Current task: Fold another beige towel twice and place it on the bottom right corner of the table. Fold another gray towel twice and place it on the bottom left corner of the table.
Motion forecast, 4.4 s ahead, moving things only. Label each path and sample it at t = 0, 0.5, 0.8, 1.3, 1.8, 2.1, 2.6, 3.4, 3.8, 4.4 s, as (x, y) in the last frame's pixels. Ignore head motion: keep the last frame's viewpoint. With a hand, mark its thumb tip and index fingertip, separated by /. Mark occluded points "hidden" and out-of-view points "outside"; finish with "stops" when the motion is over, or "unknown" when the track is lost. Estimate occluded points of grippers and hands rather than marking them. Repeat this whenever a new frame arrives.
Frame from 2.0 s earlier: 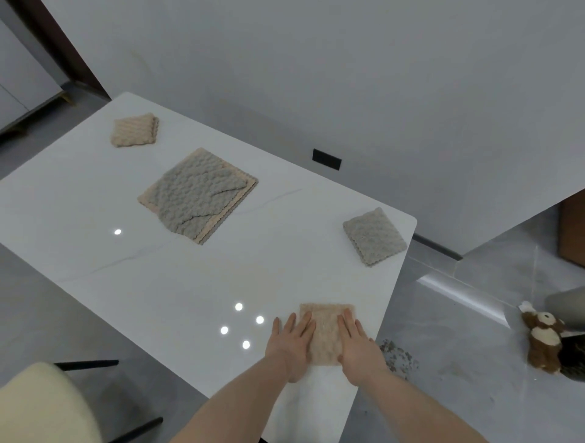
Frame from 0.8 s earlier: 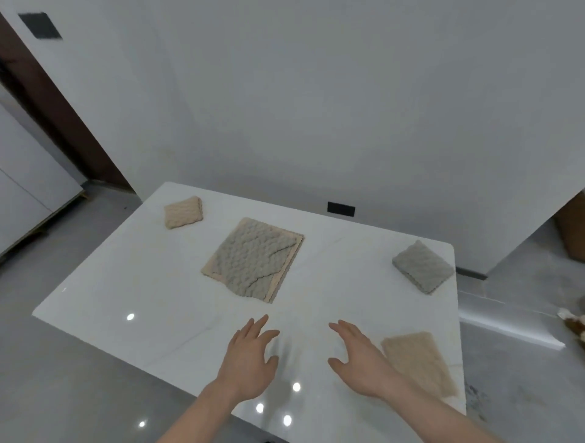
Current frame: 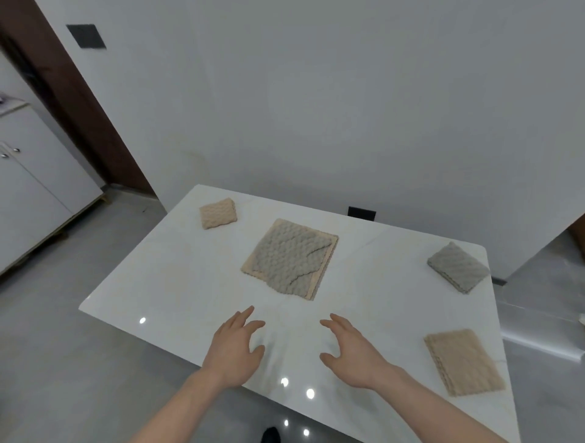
left hand: (262, 342)/(263, 317) (223, 295)/(231, 277) (201, 286)/(213, 271) (207, 289)/(220, 273) (228, 277)/(238, 263) (247, 282)/(258, 271) (249, 284)/(255, 272) (246, 285)/(251, 276) (245, 288)/(254, 280) (235, 286)/(236, 263)
right hand: (322, 351)/(323, 317) (273, 310)/(284, 286) (245, 307)/(261, 287) (256, 313)/(270, 293) (271, 297)/(282, 279) (279, 297)/(286, 282) (280, 296)/(287, 282) (288, 290)/(285, 285) (290, 288)/(289, 281) (287, 289)/(281, 284)

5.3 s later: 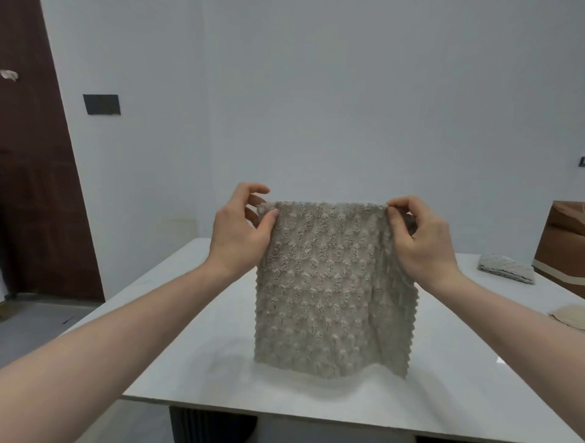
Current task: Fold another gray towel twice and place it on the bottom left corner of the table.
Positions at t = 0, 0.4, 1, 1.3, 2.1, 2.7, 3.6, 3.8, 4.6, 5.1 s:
gray textured towel: (331, 288) (337, 325) (333, 321) (333, 325) (331, 339) (329, 342) (334, 339) (334, 336) (328, 339) (328, 339)
left hand: (274, 209)/(268, 194) (282, 255)/(281, 253) (288, 259)/(288, 258) (286, 275)/(286, 276) (270, 342)/(273, 345) (267, 350)/(269, 352) (332, 338)/(324, 312) (332, 334)/(322, 309) (304, 334)/(289, 307) (296, 343)/(274, 306)
right hand: (390, 210)/(386, 212) (377, 254)/(375, 254) (378, 271)/(373, 269) (377, 286)/(374, 288) (387, 365)/(381, 365) (377, 376)/(378, 379) (348, 340)/(356, 315) (347, 335)/(355, 312) (359, 340)/(372, 314) (370, 342)/(388, 319)

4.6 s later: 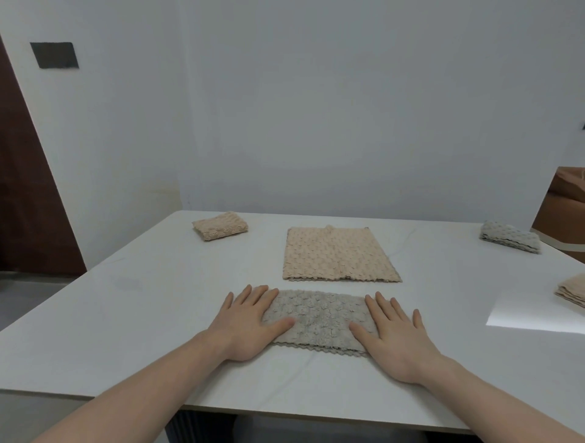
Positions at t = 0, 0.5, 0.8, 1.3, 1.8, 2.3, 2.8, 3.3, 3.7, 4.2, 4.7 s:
gray textured towel: (320, 320) (319, 320) (319, 320) (322, 322) (328, 316) (332, 316) (307, 314) (290, 323) (292, 311) (285, 311) (294, 314)
left hand: (292, 317)/(276, 286) (283, 328)/(259, 285) (286, 334)/(252, 284) (279, 320)/(253, 286) (264, 314)/(251, 323) (266, 318)/(273, 307) (261, 315)/(267, 304) (259, 302)/(263, 313) (268, 310)/(262, 318) (267, 303)/(271, 289) (284, 308)/(283, 284)
right hand: (355, 322)/(369, 292) (367, 325)/(387, 297) (376, 312)/(392, 297) (377, 313)/(392, 315) (390, 306)/(399, 303) (387, 299)/(390, 299) (316, 267)/(318, 261) (279, 297)/(280, 284) (314, 293)/(308, 272) (303, 310)/(305, 285) (303, 310)/(306, 285)

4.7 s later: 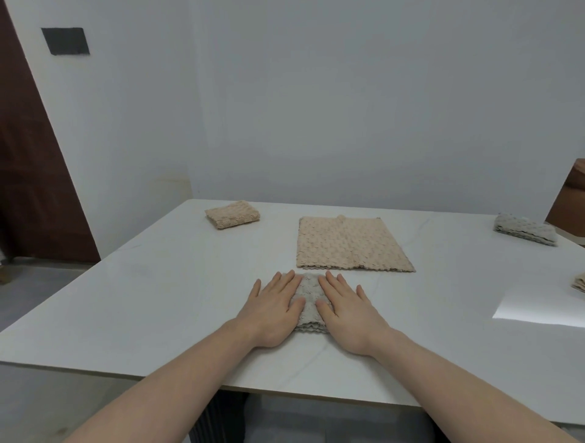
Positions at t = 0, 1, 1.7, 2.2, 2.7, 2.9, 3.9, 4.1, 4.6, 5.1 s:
gray textured towel: (310, 301) (313, 301) (311, 300) (310, 298) (311, 297) (313, 304) (230, 256) (188, 260) (168, 256) (147, 242)
left hand: (301, 295)/(298, 272) (293, 309)/(281, 280) (285, 305)/(272, 284) (289, 304)/(274, 282) (285, 302)/(290, 302) (281, 300)/(285, 286) (198, 245)/(183, 253) (152, 247)/(134, 249) (132, 239)/(115, 238) (118, 229)/(102, 231)
right hand: (319, 298)/(322, 274) (336, 324)/(346, 292) (339, 320)/(352, 290) (336, 318)/(351, 286) (323, 287)/(354, 293) (321, 297)/(338, 321) (244, 244)/(251, 250) (199, 251)/(206, 257) (178, 251)/(184, 258) (158, 232)/(164, 237)

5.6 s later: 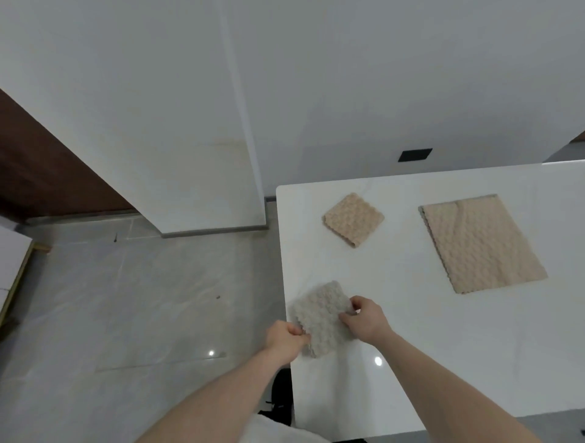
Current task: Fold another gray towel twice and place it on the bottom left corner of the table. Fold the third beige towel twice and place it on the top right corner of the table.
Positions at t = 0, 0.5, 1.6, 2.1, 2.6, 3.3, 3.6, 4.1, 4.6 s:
gray textured towel: (324, 317) (330, 315) (331, 340) (341, 343) stops
beige textured towel: (481, 243) (481, 243) (481, 243) (481, 243) (481, 243) (481, 243) (480, 246) (481, 251) (497, 310)
gray textured towel: hidden hidden hidden hidden hidden hidden hidden (499, 290) (517, 359)
left hand: (310, 338)/(305, 344) (323, 337)/(315, 341) (310, 381)/(316, 346) (359, 360)/(355, 330) (470, 372)/(461, 342) (495, 308)/(476, 280) (489, 288)/(480, 272) (488, 289)/(477, 290) (500, 366)/(496, 354)
right hand: (344, 316)/(348, 317) (353, 310)/(349, 308) (353, 367)/(344, 335) (433, 372)/(422, 337) (558, 381)/(545, 346) (555, 287)/(544, 265) (531, 284)/(525, 267) (535, 286)/(531, 287) (565, 361)/(558, 352)

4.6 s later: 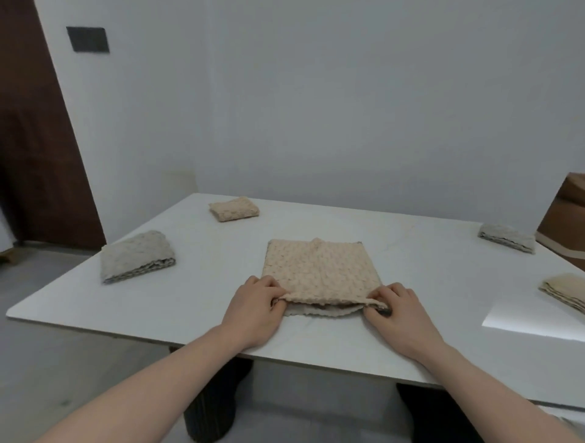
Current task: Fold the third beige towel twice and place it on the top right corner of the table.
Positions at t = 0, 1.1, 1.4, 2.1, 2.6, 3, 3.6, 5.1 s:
beige textured towel: (322, 272) (326, 224) (343, 245) (337, 304) (337, 289) (338, 307) (336, 310) (329, 317)
gray textured towel: (320, 311) (316, 267) stops
left hand: (284, 296)/(292, 295) (286, 143)/(283, 151) (298, 133)/(292, 146) (296, 226)/(289, 235) (296, 220)/(296, 229) (290, 280)/(288, 289) (291, 314)/(286, 320) (301, 305)/(289, 276)
right hand: (367, 309)/(367, 305) (425, 179)/(429, 201) (442, 162)/(436, 175) (401, 240)/(396, 244) (411, 242)/(404, 244) (417, 294)/(408, 297) (424, 335)/(414, 331) (369, 311)/(383, 287)

